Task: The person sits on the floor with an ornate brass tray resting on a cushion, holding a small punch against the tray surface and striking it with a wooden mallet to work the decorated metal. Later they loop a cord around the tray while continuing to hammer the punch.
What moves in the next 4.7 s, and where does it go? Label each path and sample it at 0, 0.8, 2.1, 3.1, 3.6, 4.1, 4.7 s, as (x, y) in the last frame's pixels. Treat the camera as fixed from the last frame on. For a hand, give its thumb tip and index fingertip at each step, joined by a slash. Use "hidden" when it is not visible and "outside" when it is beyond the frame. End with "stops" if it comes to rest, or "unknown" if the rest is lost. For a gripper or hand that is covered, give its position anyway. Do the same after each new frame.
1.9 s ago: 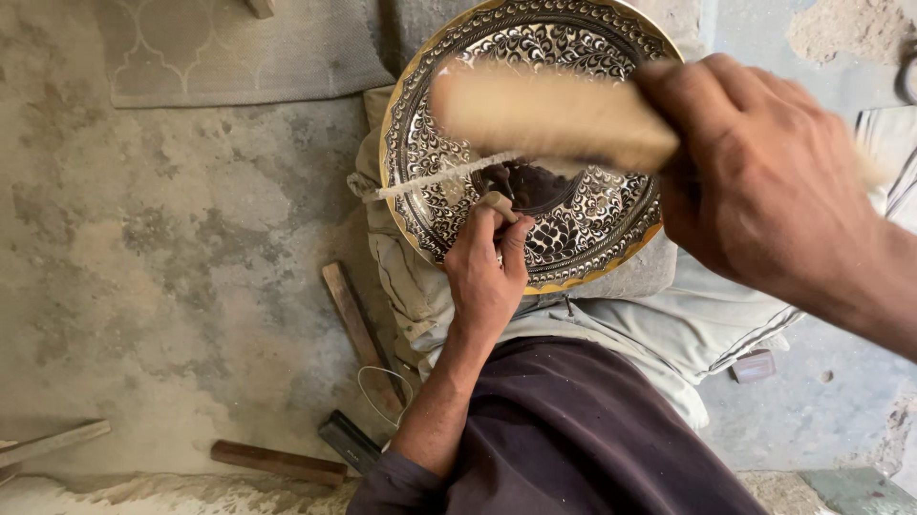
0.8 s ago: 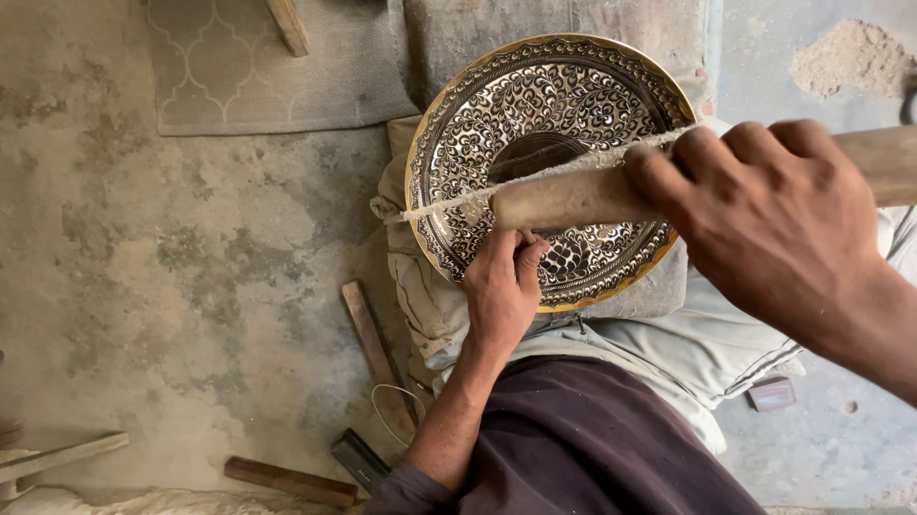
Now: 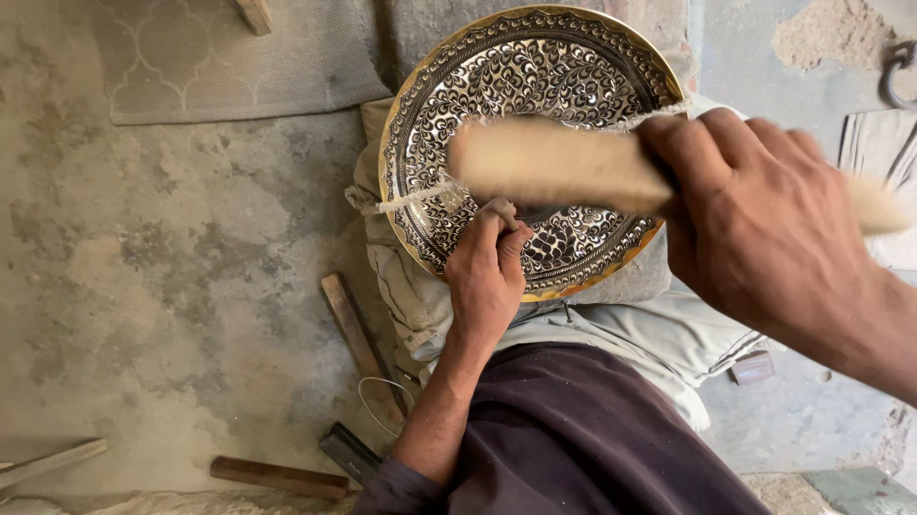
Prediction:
wooden bar mallet: (645, 173) (693, 180) (629, 178) (624, 163) (621, 173) (638, 184) (628, 192)
small punch: (506, 215) (518, 200) (488, 245) (496, 241) (498, 243) (503, 246) hidden
left hand: (526, 224)/(512, 221) (532, 213)/(520, 190) (525, 238)/(497, 235) (529, 240)/(506, 238) stops
right hand: (674, 192)/(658, 131) (733, 201)/(708, 142) (684, 177)/(636, 120) (607, 183)/(548, 130) (617, 184)/(550, 134) (629, 195)/(552, 135) (644, 209)/(577, 151)

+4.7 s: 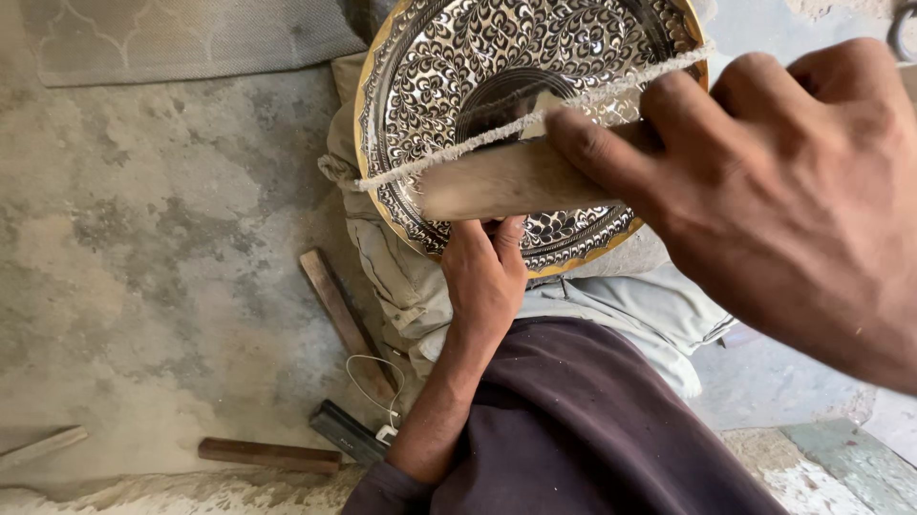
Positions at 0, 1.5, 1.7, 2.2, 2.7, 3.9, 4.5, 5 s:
wooden bar mallet: (630, 157) (709, 184) (751, 148) (674, 100) (688, 123) (690, 158) (735, 157) (758, 122)
small punch: hidden (445, 204) (499, 191) (509, 190) (514, 188) (512, 203) (545, 190) (540, 187)
left hand: (521, 214)/(492, 204) (489, 217)/(458, 201) (533, 204)/(502, 180) (542, 196)/(519, 180) (546, 195)/(525, 181) (542, 199)/(523, 180) (555, 196)/(537, 185) (565, 196)/(544, 185)
right hand: (647, 176)/(575, 112) (725, 220)/(754, 149) (753, 233)/(811, 137) (712, 163)/(696, 43) (757, 137)/(665, 48) (745, 153)/(704, 84) (767, 164)/(720, 93) (805, 149)/(780, 50)

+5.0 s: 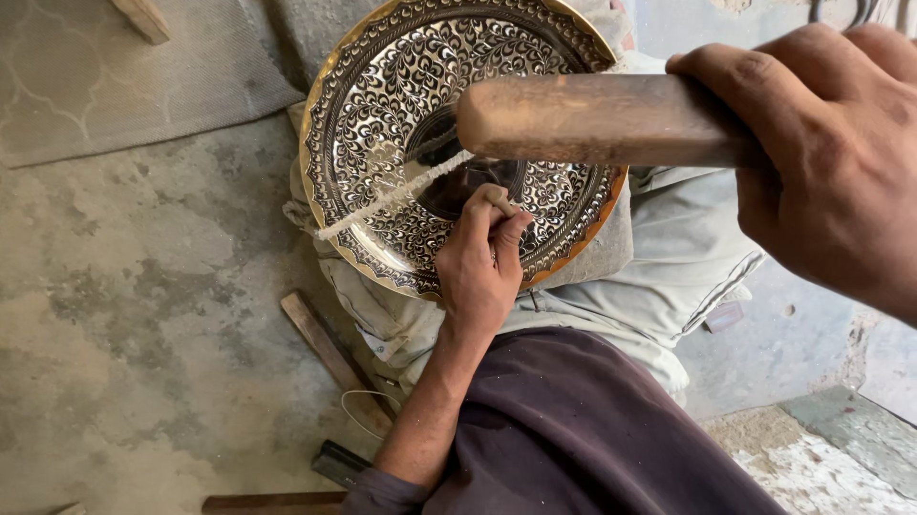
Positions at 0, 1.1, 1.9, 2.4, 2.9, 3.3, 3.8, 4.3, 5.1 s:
wooden bar mallet: (688, 122) (700, 70) (670, 153) (683, 156) (714, 155) (719, 108) (677, 174) (706, 136) (681, 189)
small punch: (503, 205) (505, 198) (511, 211) (520, 207) (521, 208) (524, 205) (525, 217) stops
left hand: (527, 210)/(506, 202) (530, 211)/(508, 204) (532, 216)/(511, 210) (537, 218)/(522, 202) (538, 225)/(525, 202) (539, 224)/(528, 194) (539, 229)/(529, 196) (536, 232)/(526, 203) (531, 236)/(522, 208)
right hand: (736, 141)/(692, 55) (710, 134)/(668, 45) (725, 155)/(690, 90) (739, 163)/(704, 101) (764, 184)/(732, 94) (728, 162)/(713, 85) (706, 177)/(693, 115) (710, 186)/(689, 116) (716, 205)/(690, 151)

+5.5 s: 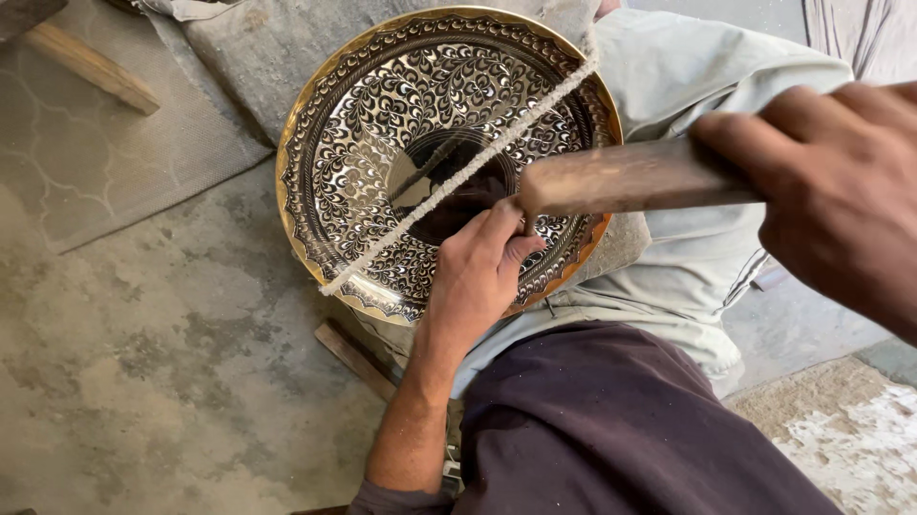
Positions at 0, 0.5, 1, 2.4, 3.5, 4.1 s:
wooden bar mallet: (695, 172) (710, 211) (777, 140) (758, 142) (728, 207) (683, 296)
small punch: (529, 223) (554, 212) (534, 220) (541, 222) (532, 235) (568, 256)
left hand: (544, 235)/(530, 207) (542, 232)/(550, 199) (541, 246)/(537, 204) (543, 250)/(545, 206) (534, 255)/(537, 217) (531, 260)/(563, 235)
right hand: (751, 163)/(718, 111) (749, 227)/(742, 173) (704, 200)/(704, 157) (704, 204)/(709, 149) (708, 236)/(716, 184) (689, 313)/(705, 267)

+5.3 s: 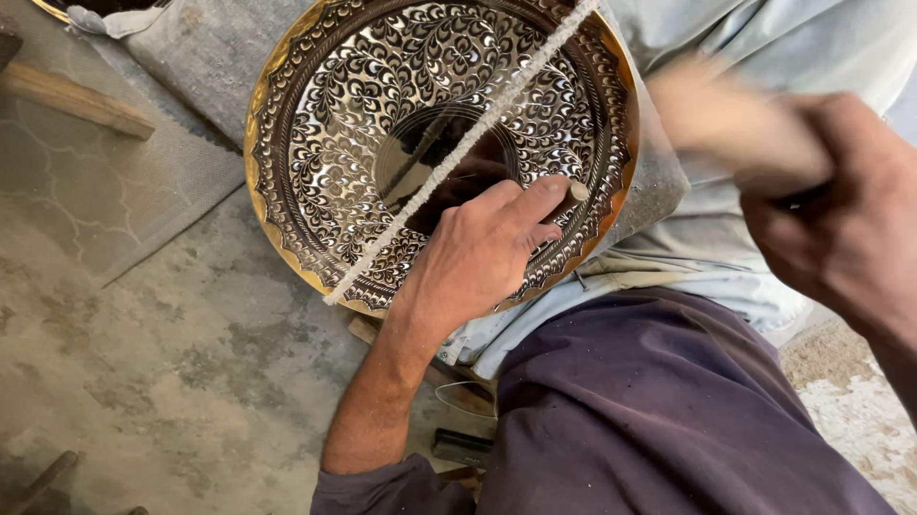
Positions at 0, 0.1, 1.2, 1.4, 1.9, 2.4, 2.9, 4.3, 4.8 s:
wooden bar mallet: (767, 146) (745, 164) (817, 165) (807, 174) (776, 154) (696, 79) (500, 101) (799, 101) (798, 103)
small punch: (569, 199) (568, 201) (577, 199) (577, 207) (521, 204) (471, 229) (466, 203) (432, 320) (445, 279)
left hand: (543, 225)/(560, 185) (547, 224)/(565, 183) (547, 226)/(569, 186) (546, 227)/(567, 187) (530, 220)/(519, 194) (503, 214)/(481, 223) (501, 190)/(480, 202) (454, 309)/(441, 311) (467, 270)/(451, 269)
right hand: (722, 187)/(727, 154) (748, 200)/(756, 161) (741, 217)/(745, 180) (758, 228)/(738, 176) (778, 187)/(786, 125) (732, 97)/(704, 26) (522, 103)/(440, 78) (744, 116)/(760, 101) (745, 124)/(753, 119)

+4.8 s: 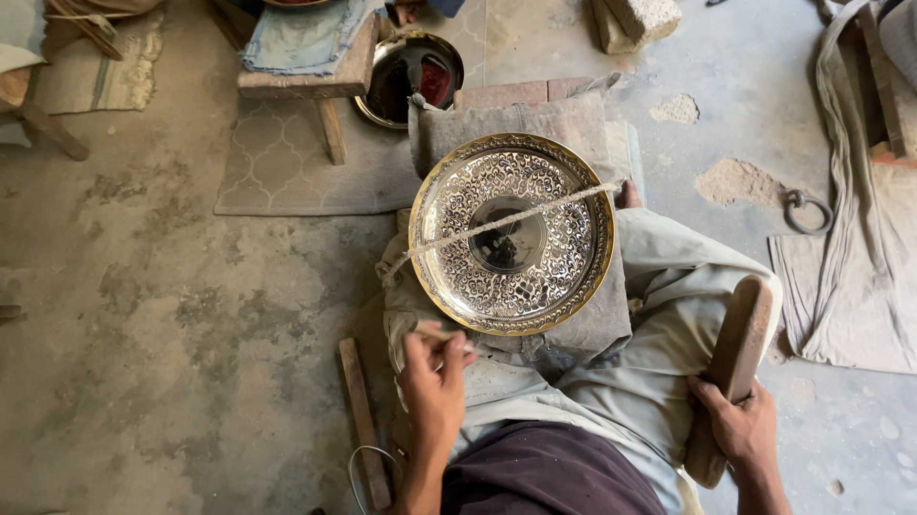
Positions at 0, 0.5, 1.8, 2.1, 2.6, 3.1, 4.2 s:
wooden bar mallet: (729, 378) (740, 343) (598, 239) (593, 241) (634, 229) (632, 241) (621, 248)
small punch: (437, 333) (494, 288) hidden hidden hidden hidden hidden
left hand: (457, 336)/(445, 332) (515, 278)/(505, 280) (520, 305)/(514, 297) (521, 307)/(515, 297) (522, 312)/(519, 301) (520, 311)/(513, 295) (497, 291)/(492, 286)
right hand: (690, 371)/(699, 377) (698, 357)/(724, 338) (593, 247)/(539, 212) (600, 248)/(547, 208) (593, 257)/(547, 213) (592, 275)/(563, 221) (661, 239)/(614, 203)

